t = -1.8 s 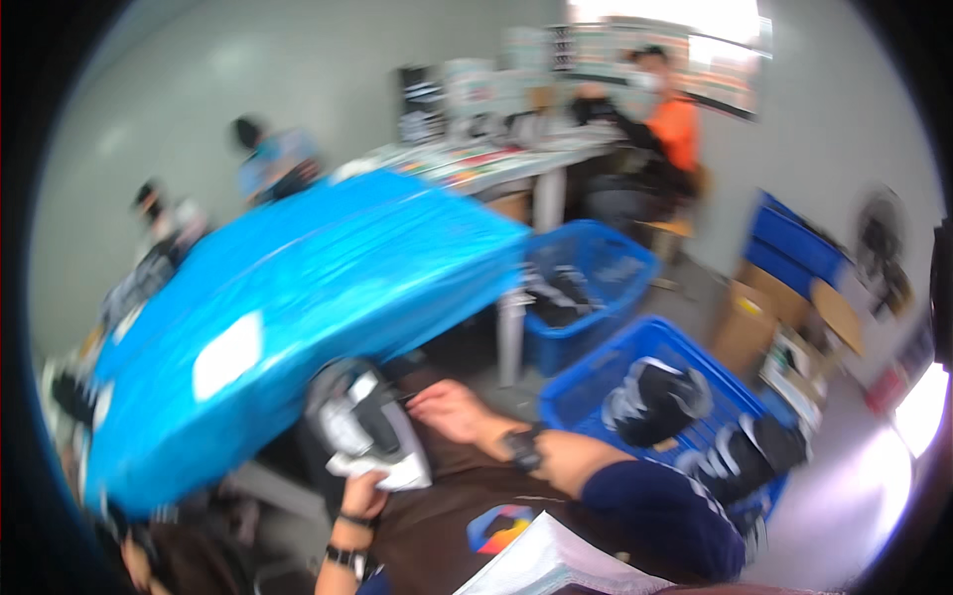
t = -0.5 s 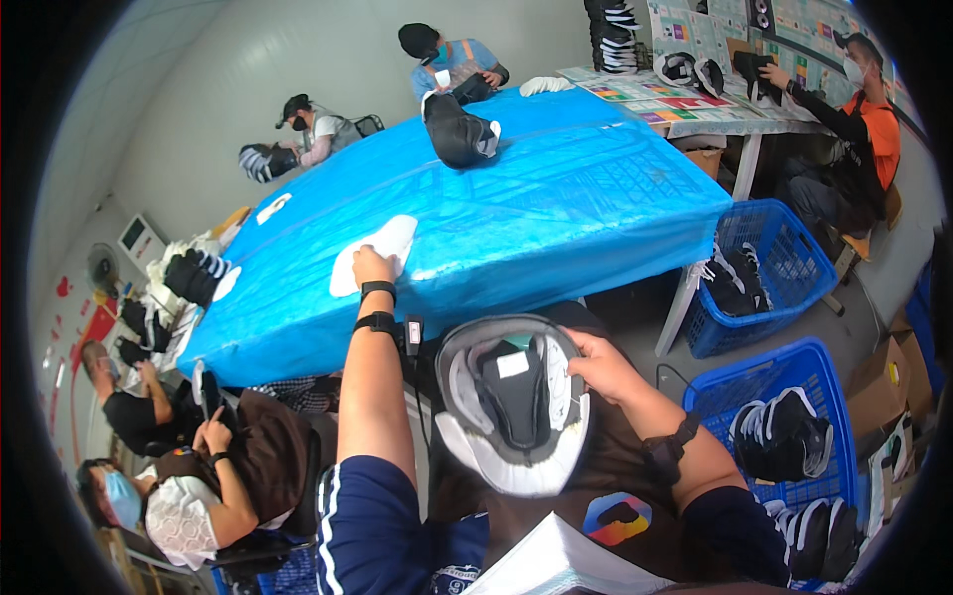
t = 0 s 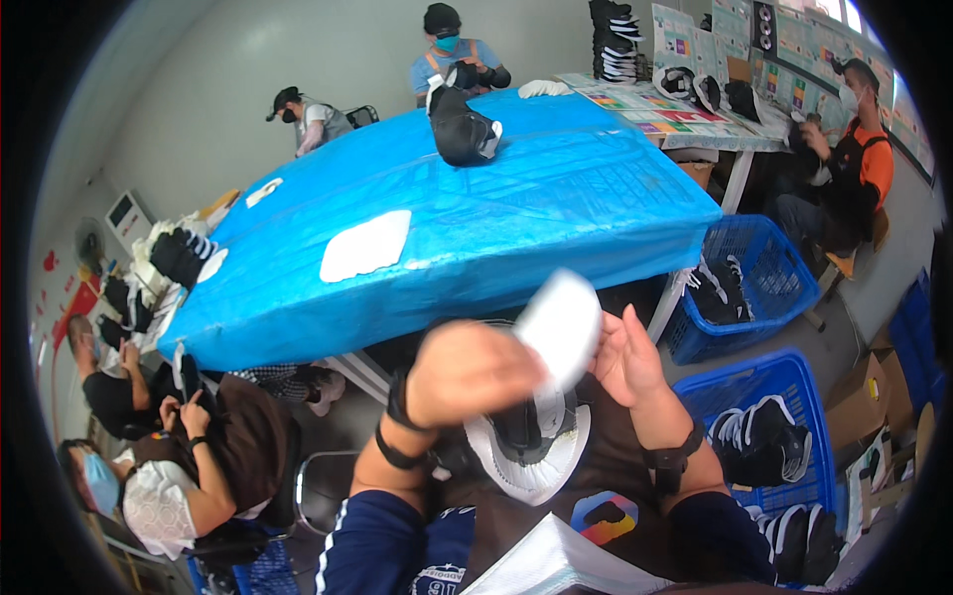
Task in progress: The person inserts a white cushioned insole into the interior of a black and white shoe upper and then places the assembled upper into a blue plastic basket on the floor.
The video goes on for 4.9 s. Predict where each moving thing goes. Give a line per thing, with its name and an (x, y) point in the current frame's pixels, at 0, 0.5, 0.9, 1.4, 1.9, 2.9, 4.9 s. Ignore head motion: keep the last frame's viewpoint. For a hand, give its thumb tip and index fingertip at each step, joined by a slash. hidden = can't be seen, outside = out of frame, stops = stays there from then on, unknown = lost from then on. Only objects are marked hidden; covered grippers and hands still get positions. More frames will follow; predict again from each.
black and white shoe upper: (529, 439) (529, 439) (529, 439) (529, 439) (529, 439) (529, 439) (534, 464)
white cushioned insole piece: (555, 330) (544, 418) (536, 413) (533, 390) (540, 389) (533, 401) (514, 359)
left hand: (514, 373)/(531, 366) (553, 479)/(536, 431) (549, 423)/(516, 387) (541, 433)/(540, 369) (544, 412)/(528, 372) (547, 421)/(525, 389) (470, 456)/(479, 463)
right hand: (619, 306)/(574, 305) (568, 396)/(571, 382) (540, 448)/(555, 379) (540, 438)/(564, 370) (566, 414)/(574, 364) (575, 403)/(567, 375) (579, 371)/(584, 371)

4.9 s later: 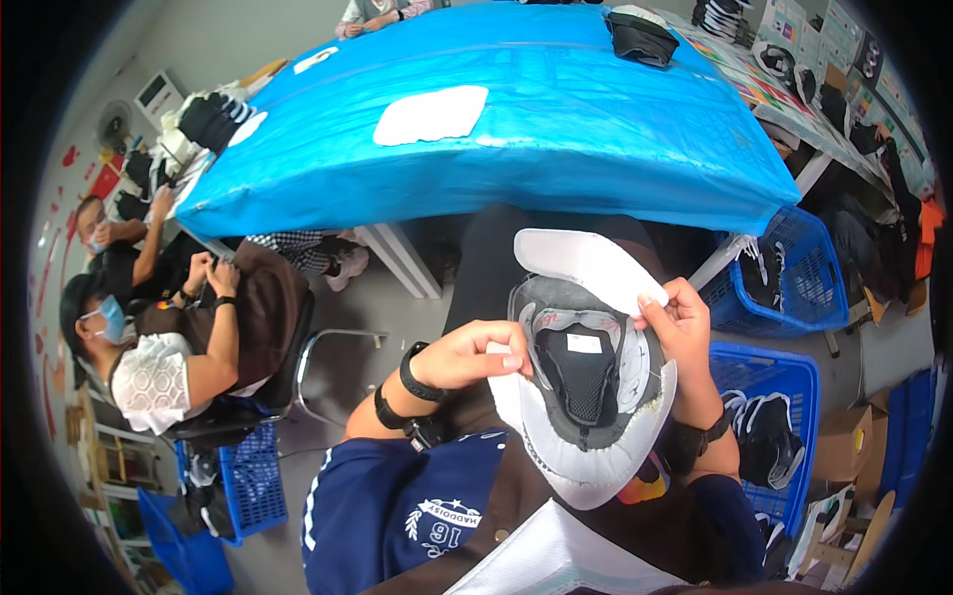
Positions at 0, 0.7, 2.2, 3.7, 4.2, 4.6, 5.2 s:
white cushioned insole piece: (590, 263) (574, 278) (568, 293) (585, 319) (580, 317) (576, 313) (575, 308)
left hand: (516, 359)/(521, 369) (514, 335)/(503, 331) (526, 285)/(528, 278) (528, 326)/(513, 326) (523, 328)/(505, 327) (528, 324)/(519, 319) (530, 319)/(517, 318)
right hand: (641, 297)/(646, 299) (626, 298)/(629, 298) (622, 314)/(627, 314) (638, 337)/(645, 336) (629, 339)/(644, 341) (618, 338)/(633, 336) (613, 331)/(628, 333)

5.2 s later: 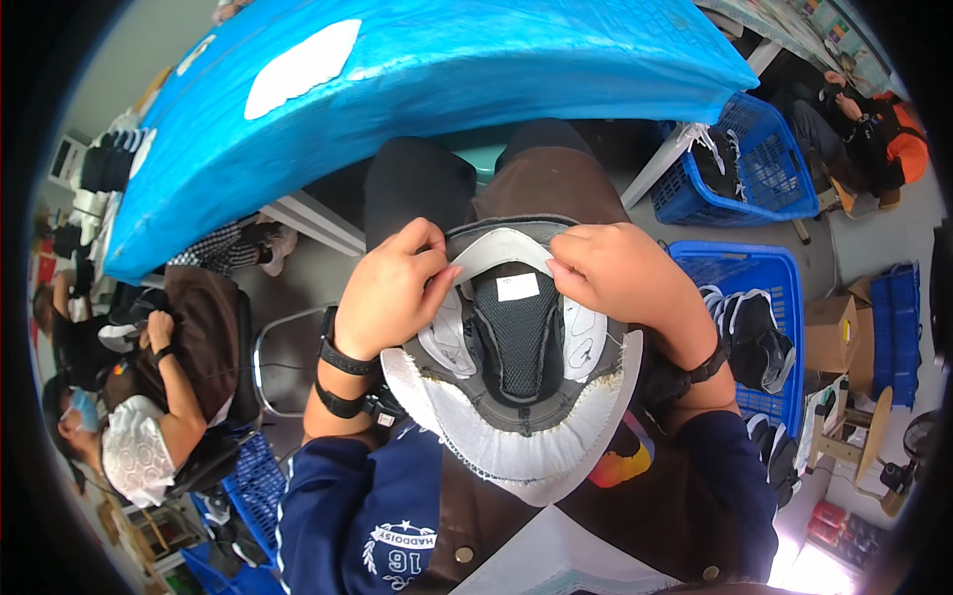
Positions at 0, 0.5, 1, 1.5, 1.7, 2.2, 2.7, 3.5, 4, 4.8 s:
white cushioned insole piece: (502, 247) (498, 243) (499, 244) (504, 230) (491, 232) (482, 242) (494, 244) (502, 241) (534, 241) (535, 244)
left hand: (451, 271)/(436, 274) (451, 269)/(433, 273) (451, 270)/(435, 273) (460, 254)/(443, 257) (460, 253)/(443, 258) (454, 267)/(440, 268) (488, 268)/(488, 240) (481, 252)/(466, 247) (510, 233)/(505, 226) (522, 240)/(514, 231)
right hand: (555, 267)/(575, 265) (557, 267)/(567, 264) (557, 271)/(568, 264) (547, 227)/(554, 215) (513, 222)/(504, 194) (501, 231)/(494, 213) (523, 225)/(521, 211) (529, 235)/(524, 206) (561, 246)/(540, 235) (562, 243)/(549, 228)

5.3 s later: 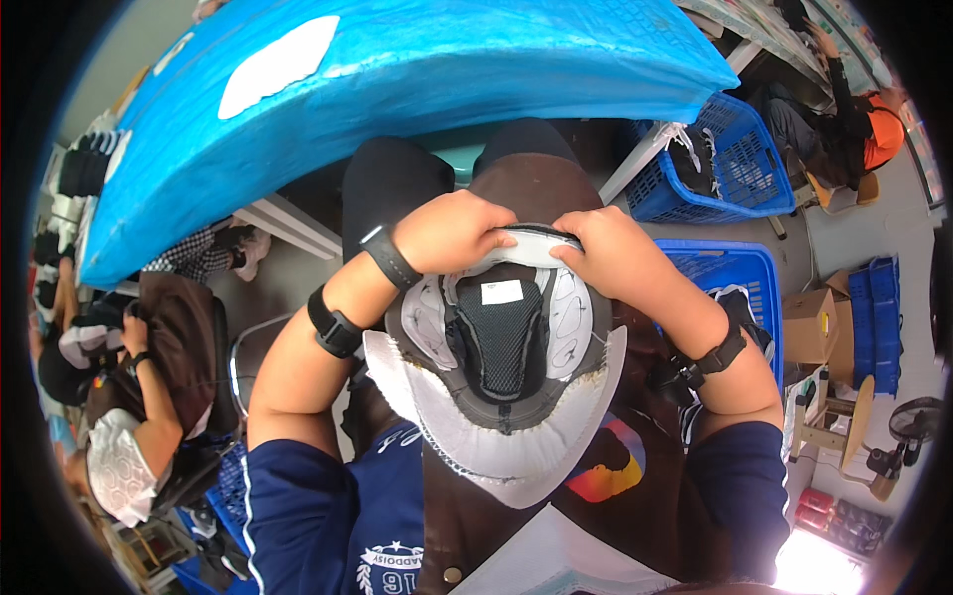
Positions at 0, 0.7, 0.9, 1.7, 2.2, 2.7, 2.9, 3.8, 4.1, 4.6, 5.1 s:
black and white shoe upper: (499, 360) (507, 361) (508, 355) (521, 175) (520, 200) (528, 200) (536, 199) (616, 143) (743, 260) (731, 337) (735, 325)
white cushioned insole piece: (526, 248) (510, 247) (505, 241) hidden hidden hidden hidden hidden hidden hidden hidden
left hand: (510, 242)/(504, 236) (472, 253)/(446, 246) (456, 254)/(422, 256) (514, 119)/(479, 141) (474, 136)/(496, 94) (460, 156)/(454, 123) (469, 157)/(459, 143) (608, 251)/(649, 252) (506, 161)/(497, 153) (393, 188)/(397, 130) (401, 200)/(410, 142)
right hand: (559, 247)/(556, 234) (546, 254)/(565, 245) (552, 255)/(576, 249) (544, 136)/(557, 142) (563, 166)/(567, 132) (596, 169)/(603, 143) (594, 171)/(600, 168) (693, 220)/(664, 203) (779, 330)/(787, 313) (751, 379)/(758, 375) (727, 340)/(756, 337)

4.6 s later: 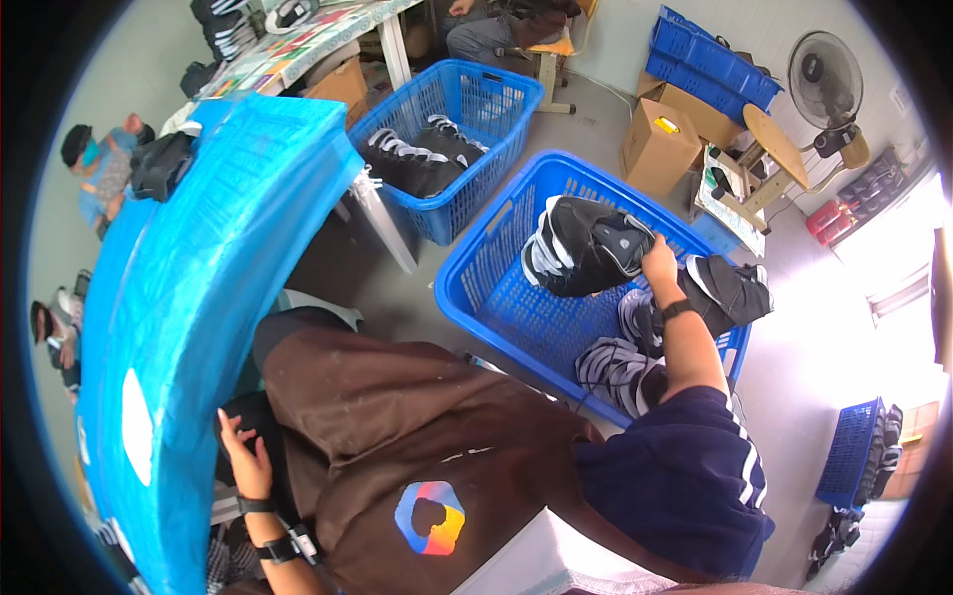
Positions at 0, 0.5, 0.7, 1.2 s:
black and white shoe upper: (599, 241) (583, 236) (583, 233) (607, 207)
left hand: (255, 438)/(218, 408) (267, 439)/(231, 407) (266, 425)/(232, 389) (271, 425)/(239, 378)
right hand: (651, 248)/(655, 237) (591, 254)/(610, 222) (585, 262)/(593, 219) (618, 220)/(627, 188)

